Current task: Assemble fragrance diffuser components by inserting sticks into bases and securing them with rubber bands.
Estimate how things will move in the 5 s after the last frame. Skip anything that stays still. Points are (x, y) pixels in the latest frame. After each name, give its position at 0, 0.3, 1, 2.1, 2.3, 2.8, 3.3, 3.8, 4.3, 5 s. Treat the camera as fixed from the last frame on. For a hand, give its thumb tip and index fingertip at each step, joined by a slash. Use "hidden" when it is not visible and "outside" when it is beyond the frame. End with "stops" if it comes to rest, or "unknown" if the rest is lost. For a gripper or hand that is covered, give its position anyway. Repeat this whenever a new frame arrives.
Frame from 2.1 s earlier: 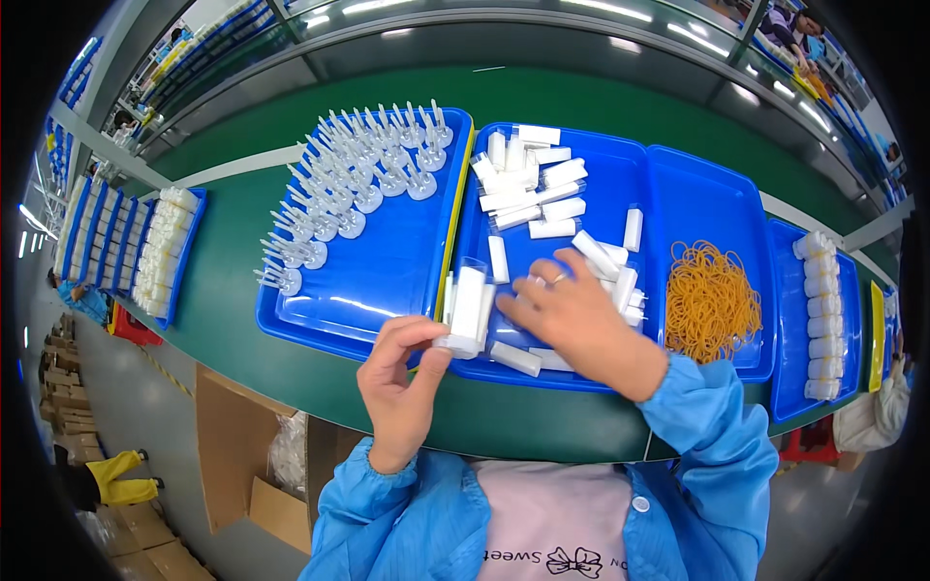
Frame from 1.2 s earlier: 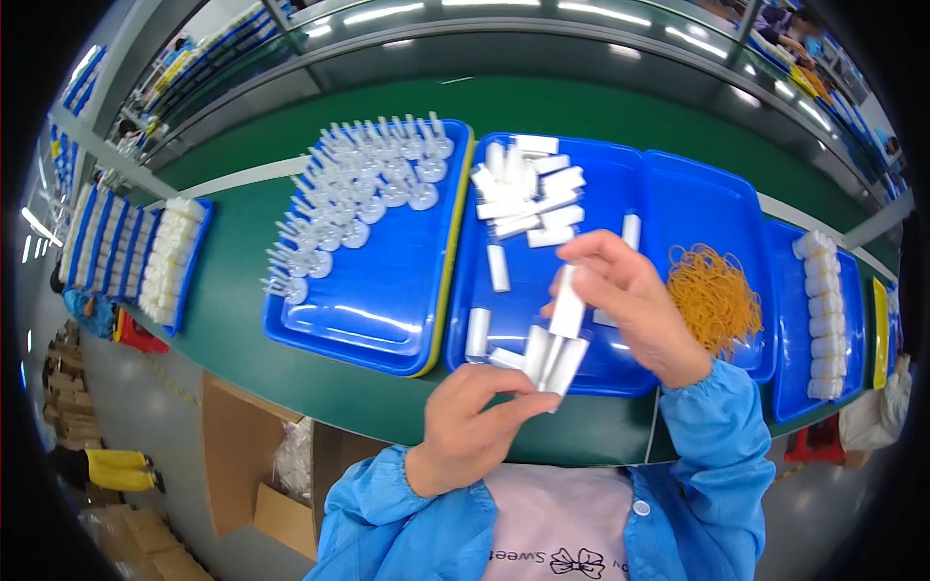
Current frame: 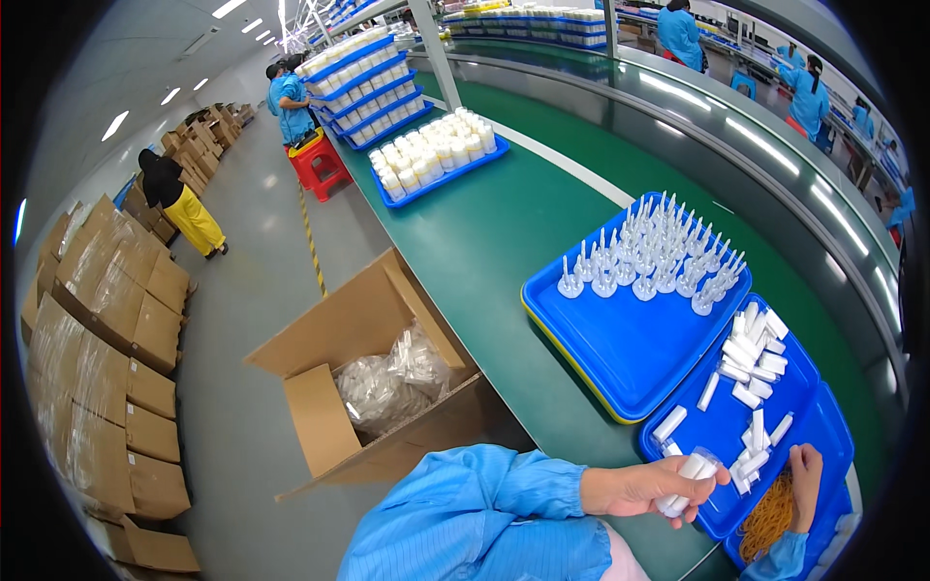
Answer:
pronged diffuser base with white sleeves: (686, 485) (674, 477) (671, 493) (689, 487) (679, 515) (688, 509) (714, 507) hidden hidden hidden
orange rubber band: hidden hidden (775, 475) (705, 523) (696, 517) (689, 506) (717, 511) hidden hidden hidden
left hand: (716, 483)/(728, 476) (703, 473)/(713, 475) (673, 530)/(712, 462) (687, 531)/(716, 501) (683, 526)/(740, 490) (681, 507)/(739, 455) (671, 500)/(700, 472) (665, 438)/(689, 418) (614, 357)/(625, 342) (561, 279)/(564, 262)
right hand: (794, 455)/(795, 453) (789, 470)/(794, 464) (777, 477)/(783, 479) (722, 564)/(711, 555) (724, 535)/(721, 492) (671, 516)/(695, 493) (717, 529)/(743, 507) unknown

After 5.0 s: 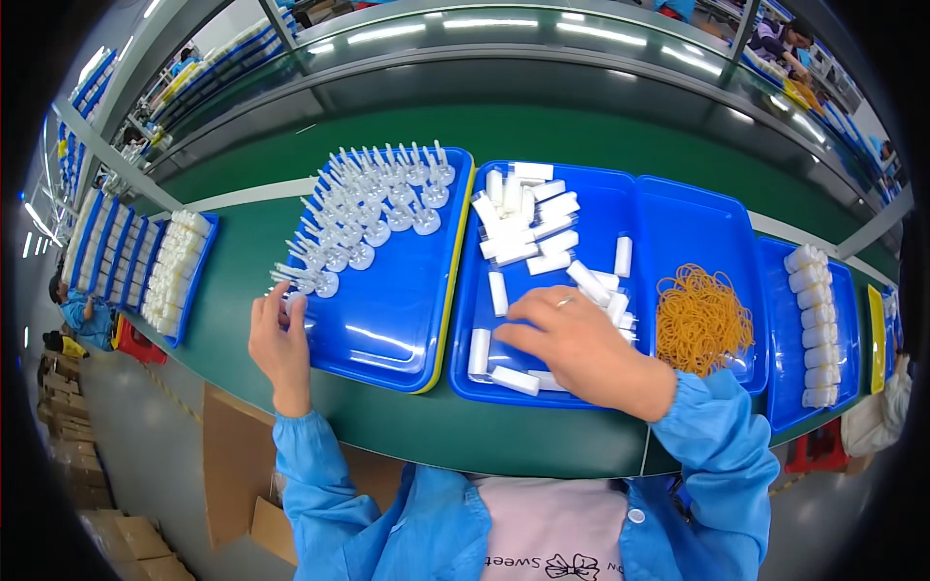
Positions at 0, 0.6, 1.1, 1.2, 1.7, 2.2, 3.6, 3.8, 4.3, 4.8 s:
clear pronged diffuser base: (294, 301) (437, 384) (514, 402) (514, 401) (511, 403) (506, 419) (446, 377) (450, 378) (522, 408) (524, 408)
white sleeve in clear film: (498, 292) (544, 325) (574, 342) (575, 341) (570, 351) (573, 369) (457, 334) (462, 337) (549, 380) (552, 383)
white sleeve in clear film: (514, 379) (514, 379) (514, 379) (514, 379) (514, 379) (514, 379) (507, 381) (549, 292) (585, 290) (562, 322)
left hand: (298, 304)/(288, 288) (434, 402)/(424, 384) (504, 410)/(508, 399) (507, 409)/(509, 399) (505, 411)/(510, 399) (500, 428)/(504, 414) (443, 390)/(428, 372) (448, 392)/(436, 374) (513, 423)/(521, 414) (515, 424)/(527, 417)
right hand: (539, 351)/(507, 334) (560, 320)/(545, 317) (590, 329)/(571, 331) (591, 330)/(569, 331) (586, 340)/(571, 340) (589, 354)/(573, 357) (512, 392)/(491, 361) (559, 312)/(538, 264) (590, 273)/(582, 253) (570, 301)/(562, 280)

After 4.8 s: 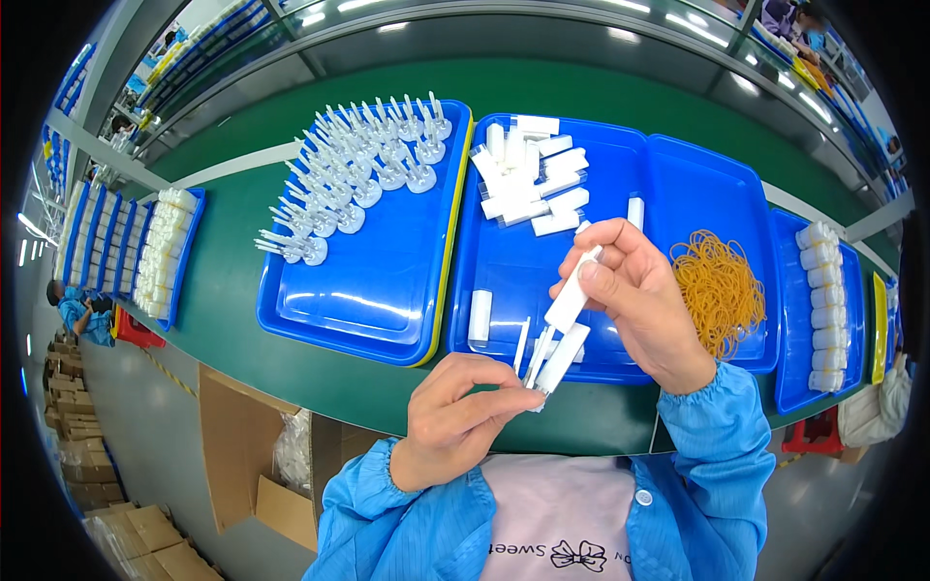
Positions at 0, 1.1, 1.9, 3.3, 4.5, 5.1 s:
clear pronged diffuser base: (532, 388) (463, 334) (521, 365) (449, 351) (520, 375) (515, 390)
white sleeve in clear film: (574, 290) (476, 299) hidden hidden hidden hidden
white sleeve in clear film: hidden (543, 349) (552, 269) hidden hidden hidden
white sleeve in clear film: (480, 317) (480, 317) (480, 317) hidden (531, 347) hidden
left hand: (521, 404)/(534, 397) (462, 347)/(452, 328) (508, 381)/(525, 364) (445, 373)/(448, 356) (502, 396)/(499, 368) (546, 426)/(560, 342)
right hand: (584, 267)/(574, 243) (553, 350)/(533, 327) (564, 249)/(552, 226) (533, 310)/(512, 286) (536, 338)/(524, 306) (675, 267)/(675, 238)

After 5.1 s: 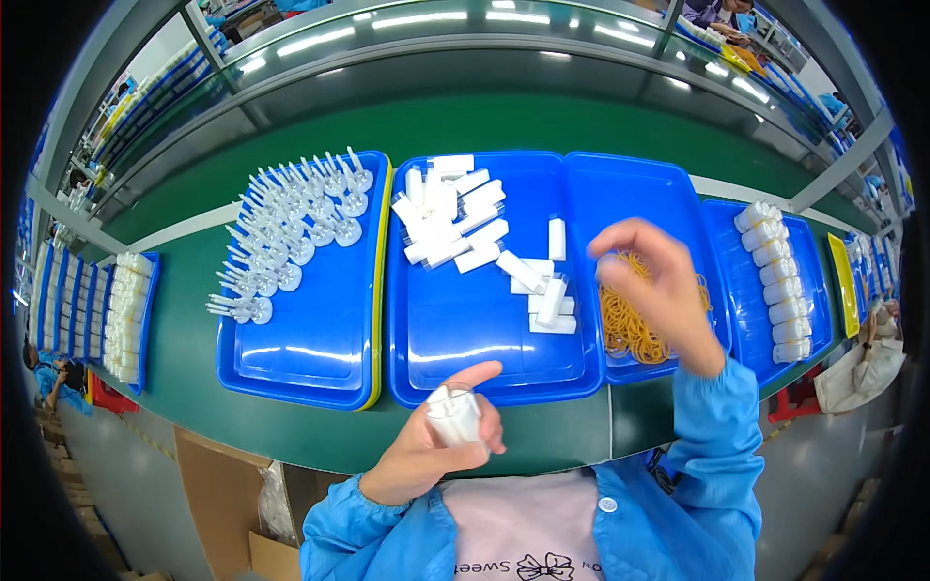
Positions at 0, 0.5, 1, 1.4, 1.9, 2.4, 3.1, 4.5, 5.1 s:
clear pronged diffuser base: (456, 421) (431, 419) (506, 420) (424, 393) (477, 440) (593, 417) (657, 425) (677, 441) (673, 444)
orange rubber band: hidden (624, 240) (486, 445) (496, 367) (510, 434) (602, 419) (666, 427) (683, 443) (679, 445)
broken yellow rubber band: hidden hidden hidden hidden hidden hidden hidden (475, 80) (385, 113)
left hand: (490, 452)/(496, 371) (487, 435)/(462, 397) (537, 428)/(517, 398) (434, 425)/(454, 355) (502, 432)/(483, 368) (521, 452)/(532, 391) (612, 252)/(607, 245) (551, 13)/(551, 8) (574, 227)/(571, 223)
right hand: (600, 283)/(597, 255) (630, 236)/(637, 236) (485, 507)/(476, 500) (536, 448)/(539, 426) (537, 457)/(499, 390) (597, 448)/(611, 416) (655, 448)/(676, 423) (674, 464)/(693, 440) (670, 464)/(688, 440)

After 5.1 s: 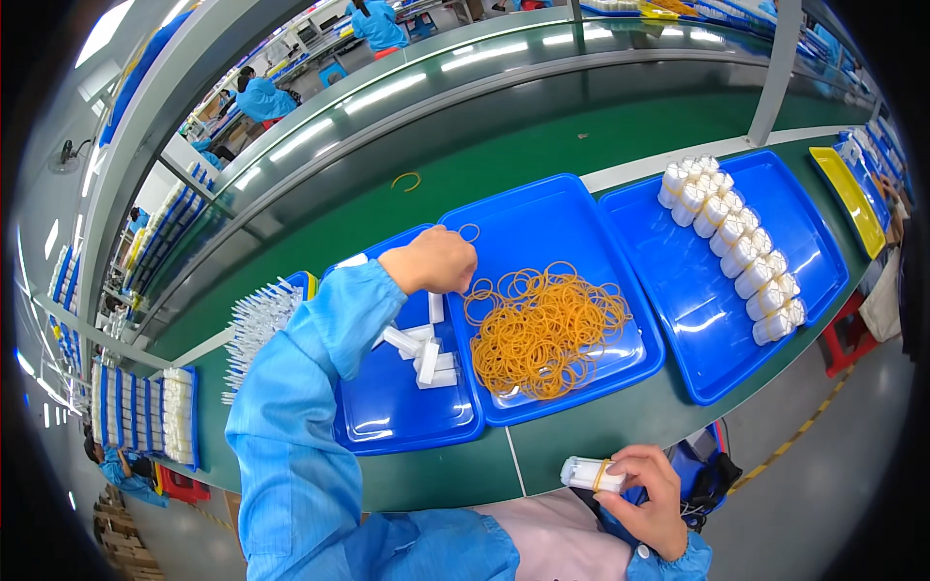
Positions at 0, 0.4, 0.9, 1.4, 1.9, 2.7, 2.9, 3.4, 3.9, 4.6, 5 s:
clear pronged diffuser base: (593, 475) (598, 476) (597, 477) (592, 476) (611, 465) (683, 395) (714, 324) (706, 226) hidden hidden hidden
orange rubber band: (602, 475) (607, 476) (605, 477) (601, 476) (621, 467) (694, 396) (723, 324) hidden hidden hidden hidden
broken yellow rubber band: (468, 292) (414, 217) (358, 252) (358, 252) (358, 252) (358, 252) (358, 252) (358, 252) (358, 252) (358, 252) hidden
pile of orange rubber bands: (543, 331) (543, 331) (543, 331) (543, 331) (543, 331) (533, 348) (522, 353) (525, 354) (529, 348) (538, 357) (538, 357)
white sleeve in clear film: (436, 306) (436, 306) (436, 306) (436, 306) (436, 306) (436, 306) (436, 306) (436, 306) (436, 306) (438, 310) (410, 292)
left hand: (459, 284)/(458, 280) (410, 187)/(409, 180) (479, 237)/(477, 235) (515, 252)/(510, 248) (527, 311)/(518, 299) (601, 378)/(600, 364) (589, 399)/(587, 382) (566, 398)/(567, 370) (547, 417)/(555, 366) (299, 403)/(293, 376) (301, 347)/(289, 334)
right hand: (596, 496)/(611, 469) (602, 497)/(617, 470) (601, 497)/(614, 473) (596, 498)/(610, 472) (616, 489)/(630, 462) (688, 420)/(710, 388) (724, 345)/(737, 313) (701, 226)/(714, 204) (591, 266)/(590, 244) (454, 301)/(438, 296) (449, 296)/(431, 279)

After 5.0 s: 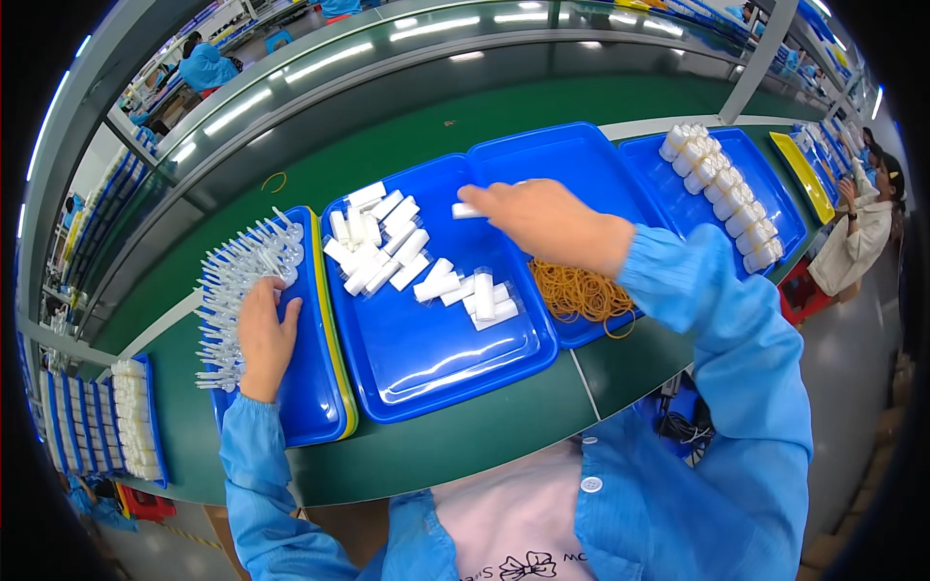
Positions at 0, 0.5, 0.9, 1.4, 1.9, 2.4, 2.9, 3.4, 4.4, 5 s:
pile of orange rubber bands: (584, 288) (584, 288) (584, 288) (565, 280) stops
clear pronged diffuser base: hidden hidden (288, 315) (349, 399) (501, 441) (511, 436) (510, 432) (462, 403) (472, 414) (431, 396)
white sleeve in clear film: (469, 211) (643, 285) (572, 277) (603, 284) (574, 353) (562, 372) (546, 399) (467, 365) (494, 385) hidden
white sleeve in clear film: (484, 295) (484, 295) (484, 295) (484, 295) (484, 295) (484, 295) (484, 295) (484, 295) (471, 386) (443, 371)
left hand: (295, 304)/(281, 287) (278, 290)/(272, 276) (284, 335)/(278, 326) (350, 413)/(334, 405) (495, 465)/(491, 436) (507, 452)/(506, 432) (512, 445)/(496, 431) (466, 417)/(451, 404) (469, 418)/(454, 395) (429, 407)/(425, 393)
right hand: (500, 220)/(481, 202) (648, 293)/(632, 279) (578, 285)/(562, 273) (611, 295)/(590, 279) (593, 337)/(578, 334) (574, 343)/(565, 354) (550, 380)/(549, 381) (484, 277)/(480, 247) (478, 354)/(453, 346) (440, 281)/(428, 268)

